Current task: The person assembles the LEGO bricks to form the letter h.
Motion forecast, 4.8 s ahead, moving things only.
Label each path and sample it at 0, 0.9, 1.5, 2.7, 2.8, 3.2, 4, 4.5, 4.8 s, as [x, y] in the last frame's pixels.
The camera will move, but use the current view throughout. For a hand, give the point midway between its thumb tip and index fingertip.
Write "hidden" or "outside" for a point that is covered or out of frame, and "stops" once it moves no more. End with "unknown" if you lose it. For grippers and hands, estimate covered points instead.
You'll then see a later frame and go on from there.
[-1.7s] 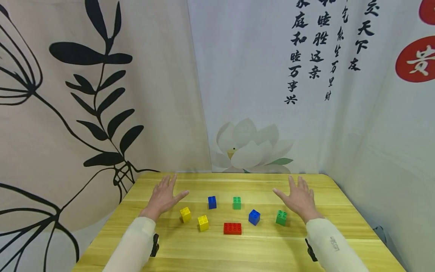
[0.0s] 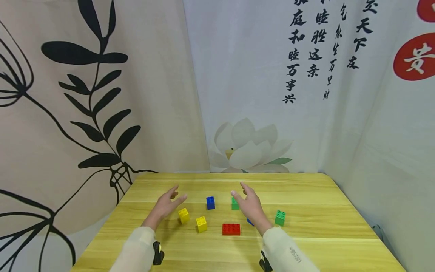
yellow square brick: [184, 215] [184, 215] [184, 215] [184, 215] [184, 215] [184, 216] [184, 212] [190, 215] [192, 218]
left hand: [178, 190] [174, 204] [176, 210] unknown
right hand: [233, 187] [208, 205] [199, 216] [196, 223] [196, 223] [195, 224] [193, 226] stops

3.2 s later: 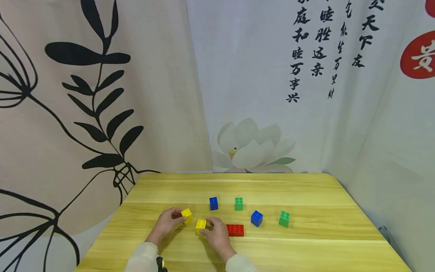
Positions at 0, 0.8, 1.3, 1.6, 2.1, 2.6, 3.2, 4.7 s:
yellow square brick: [187, 216] [187, 213] [193, 216] [195, 219] stops
left hand: [181, 215] [182, 210] [187, 212] [191, 215] [192, 215] [194, 217] [194, 217] [200, 189]
right hand: [198, 225] [196, 226] [196, 227] [195, 227] [195, 227] [196, 227] [196, 228] [231, 199]

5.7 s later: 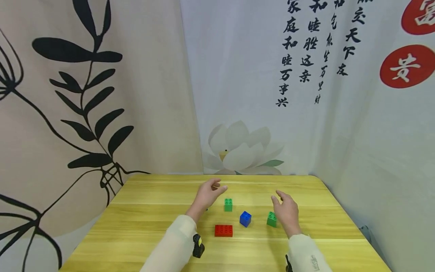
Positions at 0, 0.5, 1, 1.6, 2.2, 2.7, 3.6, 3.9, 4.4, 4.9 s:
blue square brick: [245, 219] [245, 219] [245, 219] [245, 219] [244, 217] [245, 218] [239, 212] [237, 209] stops
green square brick: [272, 219] [272, 219] [272, 219] [272, 219] [271, 219] [271, 219] [270, 221] [267, 222] [263, 224] [258, 226]
left hand: [220, 183] [228, 191] [235, 205] [239, 212] [241, 216] [242, 218] [235, 210] [233, 207] stops
right hand: [270, 194] [275, 203] [275, 210] [272, 216] [271, 217] [271, 218] [268, 220] [266, 220] [261, 221] [256, 224]

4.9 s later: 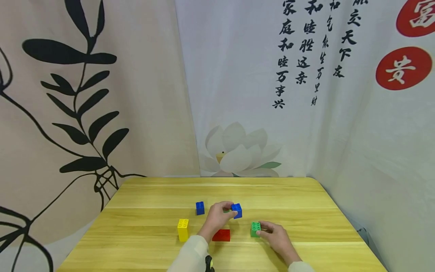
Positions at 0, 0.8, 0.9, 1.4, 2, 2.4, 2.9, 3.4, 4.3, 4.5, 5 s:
blue square brick: [237, 211] [241, 218] [242, 219] [246, 224] [247, 225] stops
green square brick: [256, 229] [247, 234] [247, 234] [246, 237] stops
left hand: [232, 208] [237, 215] [237, 216] [241, 219] [242, 222] [243, 224] [243, 224] [243, 224] [242, 223] [242, 224] [237, 219]
right hand: [253, 227] [244, 231] [244, 230] [243, 231] [242, 232] [242, 233] [243, 233] [242, 233] [243, 233] [245, 233] [246, 227]

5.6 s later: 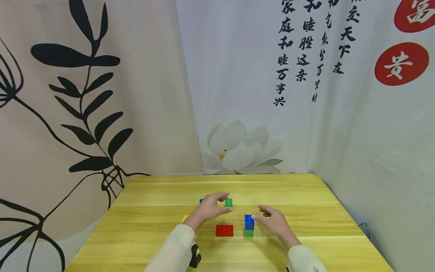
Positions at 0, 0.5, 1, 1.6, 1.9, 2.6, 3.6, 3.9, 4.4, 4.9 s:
long red brick: [224, 230] [224, 230] [224, 230] [224, 230] [224, 230] [224, 230] [216, 230] stops
left hand: [227, 201] [217, 192] [207, 190] [195, 193] [193, 194] [187, 195] [182, 201] [180, 205] [181, 214] [182, 217]
right hand: [250, 209] [245, 200] [228, 201] [215, 213] [220, 213] [216, 222] [218, 226] [217, 229] [216, 231] [215, 232]

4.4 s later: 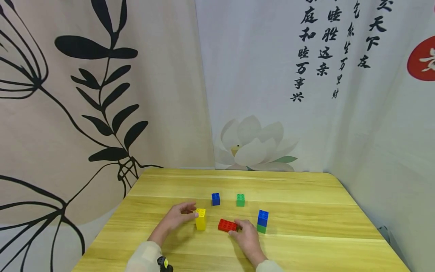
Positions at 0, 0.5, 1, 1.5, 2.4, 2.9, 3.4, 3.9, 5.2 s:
yellow square brick: [200, 215] [201, 216] [202, 215] [202, 216] [207, 215] [214, 215] [225, 215] [237, 214] [249, 213]
yellow square brick: [201, 226] [201, 226] [203, 225] [203, 225] [207, 225] [214, 225] [225, 225] [236, 224] [248, 224]
long red brick: [228, 226] [227, 226] [228, 225] [226, 220] [234, 201] [244, 197] [252, 195] [259, 196] [261, 204]
left hand: [194, 208] [195, 211] [197, 212] [198, 212] [202, 211] [209, 212] [220, 211] [232, 210] [244, 209]
right hand: [228, 226] [228, 227] [228, 228] [226, 222] [233, 203] [244, 199] [252, 197] [260, 198] [260, 205]

